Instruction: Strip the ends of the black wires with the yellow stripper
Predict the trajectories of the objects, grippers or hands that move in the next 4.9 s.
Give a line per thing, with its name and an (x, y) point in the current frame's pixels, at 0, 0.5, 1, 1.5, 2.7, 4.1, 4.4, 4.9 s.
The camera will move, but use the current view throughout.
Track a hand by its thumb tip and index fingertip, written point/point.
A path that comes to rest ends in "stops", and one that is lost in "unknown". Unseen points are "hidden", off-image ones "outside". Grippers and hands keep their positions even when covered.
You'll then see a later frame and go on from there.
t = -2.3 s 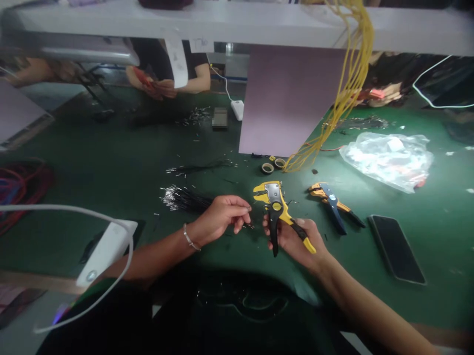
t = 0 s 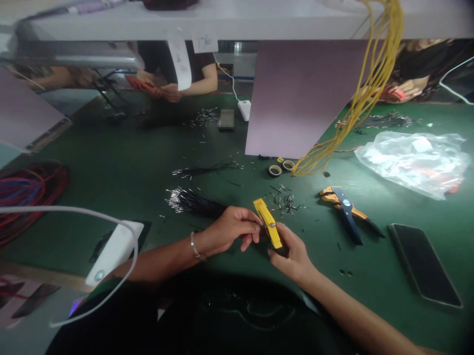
right hand: (272, 250)/(266, 228) (274, 250)/(267, 229) (275, 249)/(266, 231) (276, 251)/(267, 229) (277, 247)/(268, 233) (272, 242)/(268, 236) (271, 242)/(267, 237) (271, 244)/(267, 240)

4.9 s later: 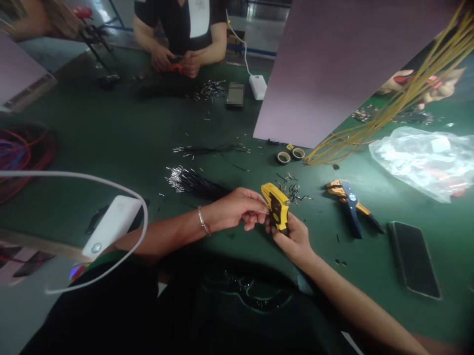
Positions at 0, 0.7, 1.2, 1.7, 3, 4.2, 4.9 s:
yellow and black wire stripper: (277, 210) (277, 213) (281, 208) (287, 209) (289, 204) (275, 211) (275, 216)
thin black wire: (267, 211) (266, 210) (267, 207) (269, 202) (266, 200) (260, 194) (263, 203)
left hand: (270, 212)/(268, 211) (270, 213)/(267, 214) (267, 209)/(267, 208) (269, 204)/(270, 205) (266, 203)/(270, 202) (261, 196)/(262, 191) (265, 207)/(267, 200)
right hand: (274, 231)/(271, 227) (270, 228)/(271, 228) (272, 223)/(273, 226) (278, 227)/(275, 218) (284, 223)/(276, 214) (275, 229)/(266, 230) (281, 217)/(285, 230)

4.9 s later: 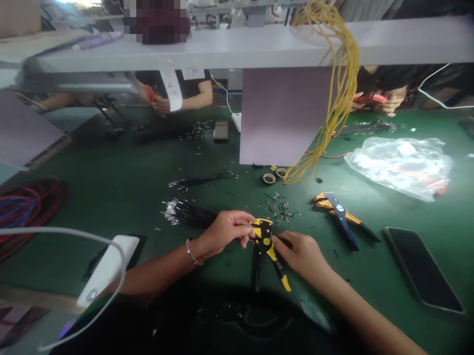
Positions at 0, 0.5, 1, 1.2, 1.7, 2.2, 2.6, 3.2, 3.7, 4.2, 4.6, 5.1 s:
yellow and black wire stripper: (266, 243) (266, 243) (266, 243) (266, 243) (266, 243) (266, 243) (265, 244) (269, 228) (262, 232) (257, 236) (262, 233) (269, 227)
thin black wire: (252, 227) (262, 244) (263, 247) (264, 249) (262, 250) (257, 239) (251, 232) (254, 237) (254, 242) (254, 248) (250, 245) (239, 221)
left hand: (253, 231)/(256, 224) (259, 248)/(265, 238) (259, 250)/(267, 242) (259, 250)/(264, 252) (260, 251)/(260, 254) (255, 241)/(256, 245) (253, 234)/(252, 237) (256, 240)/(256, 238) (258, 244)/(256, 241) (257, 252)/(257, 247) (252, 250)/(252, 246) (240, 225)/(241, 227)
right hand: (272, 239)/(279, 252) (265, 249)/(265, 250) (265, 250)/(268, 256) (264, 250)/(268, 255) (266, 251)/(269, 258) (270, 244)/(273, 254) (273, 261)/(279, 264) (278, 246)/(280, 245) (269, 250)/(275, 246) (267, 283)/(244, 258) (257, 272)/(248, 255) (262, 260)/(255, 243)

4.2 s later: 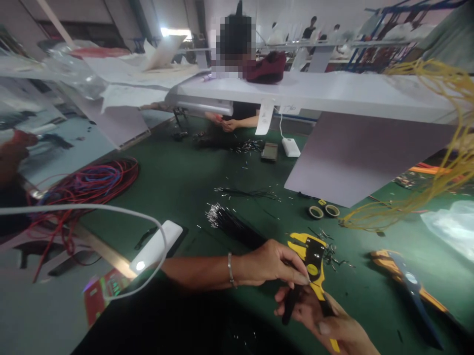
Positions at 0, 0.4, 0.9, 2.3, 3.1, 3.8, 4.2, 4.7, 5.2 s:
yellow and black wire stripper: (313, 269) (313, 267) (319, 263) (334, 267) (335, 268) (335, 267) (327, 266) stops
thin black wire: (307, 280) (301, 275) (289, 245) (290, 240) (305, 243) (303, 242) (304, 243) (306, 248) (311, 261)
left hand: (313, 286)/(308, 280) (306, 282)/(303, 277) (289, 249)/(290, 252) (292, 241)/(292, 241) (306, 243)/(305, 244) (303, 243)/(302, 244) (302, 242)/(303, 244) (302, 248)/(305, 252) (304, 258)/(307, 264)
right hand: (322, 326)/(291, 287) (303, 308)/(290, 284) (308, 297)/(297, 274) (320, 296)/(306, 267) (321, 295)/(310, 266) (323, 294)/(310, 264) (317, 296)/(305, 270) (314, 296)/(305, 279) (313, 296)/(311, 289)

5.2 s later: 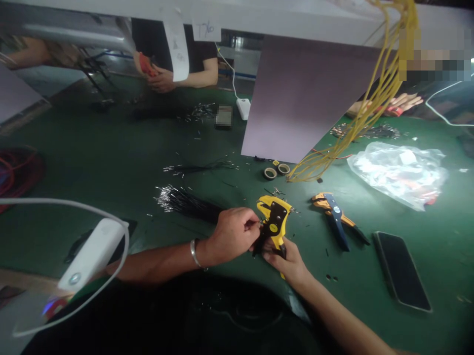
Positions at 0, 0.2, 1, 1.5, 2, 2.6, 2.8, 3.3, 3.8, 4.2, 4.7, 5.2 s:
yellow and black wire stripper: (274, 226) (274, 227) (273, 229) (274, 229) (274, 230) (273, 230) (273, 230) (273, 230) (277, 228) (284, 219) (288, 218) (288, 217)
thin black wire: (260, 224) (262, 225) (263, 226) (262, 228) (261, 228) (262, 228) (262, 229) (262, 227) (265, 224) (259, 216) (241, 176) (248, 163)
left hand: (254, 223)/(257, 228) (256, 225)/(259, 230) (256, 228)/(262, 230) (258, 228)/(262, 232) (257, 227)/(260, 232) (256, 228)/(259, 233) (257, 229)/(261, 234) (255, 228)/(261, 233) (258, 225)/(263, 227) (256, 217)/(259, 217) (240, 177)/(241, 177) (246, 164)/(248, 166)
right hand: (263, 254)/(263, 247) (264, 253)/(264, 251) (265, 251)/(273, 256) (265, 249)/(269, 253) (263, 247)/(264, 251) (262, 247)/(263, 254) (262, 248)/(263, 255) (262, 248)/(265, 255) (263, 242)/(268, 251) (272, 233)/(269, 235) (276, 233)/(271, 228) (276, 232)/(270, 227)

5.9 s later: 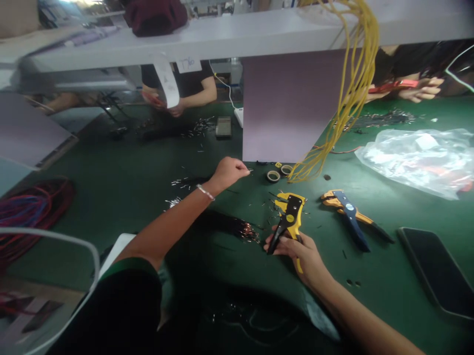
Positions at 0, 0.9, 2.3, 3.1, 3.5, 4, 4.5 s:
yellow and black wire stripper: (290, 218) (322, 234) (298, 223) (312, 220) (283, 232) (287, 229) hidden
thin black wire: (250, 171) (206, 179) hidden hidden hidden hidden hidden
left hand: (247, 172)/(247, 173) (204, 182)/(206, 182) (248, 248)/(251, 251) (252, 235)/(257, 233) (245, 227)/(254, 221) (243, 225)/(252, 220) (249, 232)/(257, 220)
right hand: (280, 238)/(275, 232) (294, 255)/(291, 242) (294, 245)/(284, 222) (299, 245)/(297, 227) (280, 257)/(271, 241) (283, 253)/(276, 239) unknown

